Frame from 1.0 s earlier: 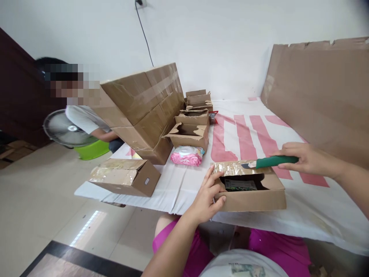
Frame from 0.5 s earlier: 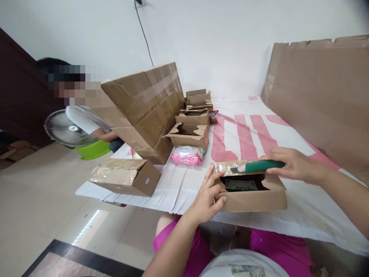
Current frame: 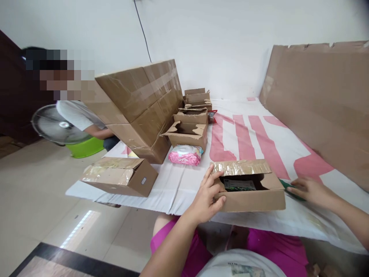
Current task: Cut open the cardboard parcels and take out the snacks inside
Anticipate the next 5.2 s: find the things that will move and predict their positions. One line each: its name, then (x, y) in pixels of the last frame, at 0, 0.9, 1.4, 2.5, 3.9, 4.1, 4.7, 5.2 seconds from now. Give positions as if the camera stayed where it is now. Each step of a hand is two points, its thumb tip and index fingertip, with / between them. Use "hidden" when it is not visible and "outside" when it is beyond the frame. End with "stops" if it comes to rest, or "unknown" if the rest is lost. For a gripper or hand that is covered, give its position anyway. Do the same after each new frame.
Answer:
right hand: (287, 184)/(290, 187) (240, 165)/(240, 167) (241, 164)/(239, 166) (298, 183)/(302, 187) (257, 199)/(260, 195) (302, 188)/(310, 182) (323, 221)/(323, 211) (352, 236)/(350, 237)

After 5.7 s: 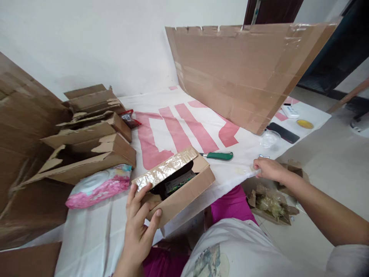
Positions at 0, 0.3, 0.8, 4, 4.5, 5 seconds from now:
small cardboard parcel with taped flap: (174, 188) (176, 187) (176, 187) (190, 184) (165, 191) (129, 201)
green and white drink carton: (179, 182) (179, 182) (179, 182) (180, 184) (199, 137) (209, 179)
left hand: (159, 208)/(161, 206) (158, 209)/(161, 207) (158, 210)/(162, 207) (174, 215)/(141, 188) (137, 226)/(111, 202) (173, 232)/(172, 224)
right hand: (259, 177)/(257, 172) (258, 154)/(258, 157) (241, 174)/(239, 170) (187, 180)/(178, 180) (208, 141)/(203, 127) (218, 185)/(210, 172)

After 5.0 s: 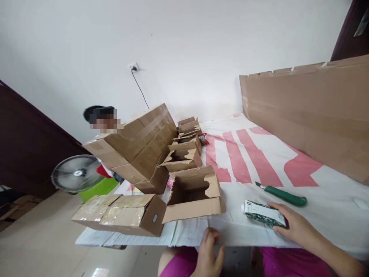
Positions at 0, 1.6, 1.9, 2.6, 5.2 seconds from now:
small cardboard parcel with taped flap: (194, 197) (194, 195) (191, 184) (186, 166) (185, 155)
green and white drink carton: (264, 214) (218, 216) (209, 217) (210, 214) (188, 168)
left hand: (219, 246)/(219, 237) (187, 218)/(177, 213) unknown
right hand: (275, 226)/(267, 206) (227, 222)/(217, 194) (215, 223)/(210, 200) (217, 218)/(212, 203) (201, 171)/(199, 167)

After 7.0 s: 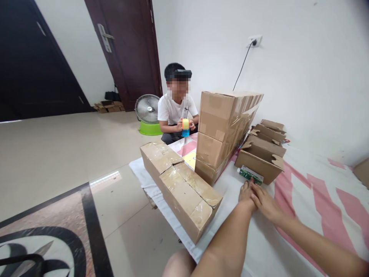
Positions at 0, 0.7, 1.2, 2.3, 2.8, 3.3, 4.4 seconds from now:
taped cardboard parcel: (190, 199) (190, 199) (190, 199) (262, 242) outside outside outside
taped cardboard parcel: (160, 160) (160, 160) (165, 166) (203, 210) stops
left hand: (260, 197)/(258, 185) (196, 199)/(193, 185) (154, 154)/(146, 153) outside/(247, 245) outside/(270, 258) outside/(274, 248) outside/(275, 242)
right hand: (253, 196)/(250, 188) (264, 252)/(265, 230) (263, 253)/(264, 230) outside/(299, 276) unknown

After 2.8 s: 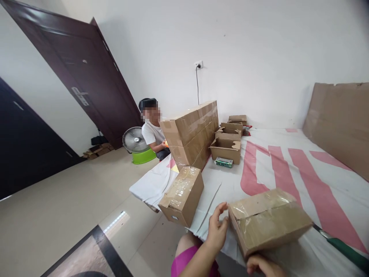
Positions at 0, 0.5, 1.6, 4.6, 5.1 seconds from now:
green utility knife: (345, 248) (345, 248) (274, 201) (309, 222) (316, 227)
taped cardboard parcel: (269, 221) (276, 223) stops
left hand: (229, 219)/(228, 204) (251, 251)/(231, 199) (248, 246)/(235, 196) (249, 246)/(236, 197) unknown

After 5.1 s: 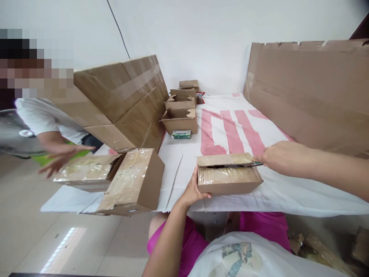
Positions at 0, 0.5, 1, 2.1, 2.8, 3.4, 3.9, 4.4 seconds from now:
green utility knife: (255, 164) (269, 175) (282, 186) stops
taped cardboard parcel: (229, 174) (229, 173) (231, 174) (226, 177) (227, 176) (225, 181) (234, 177) (232, 179)
small white label sticker: hidden hidden hidden hidden (197, 172) (242, 171) (287, 170) hidden

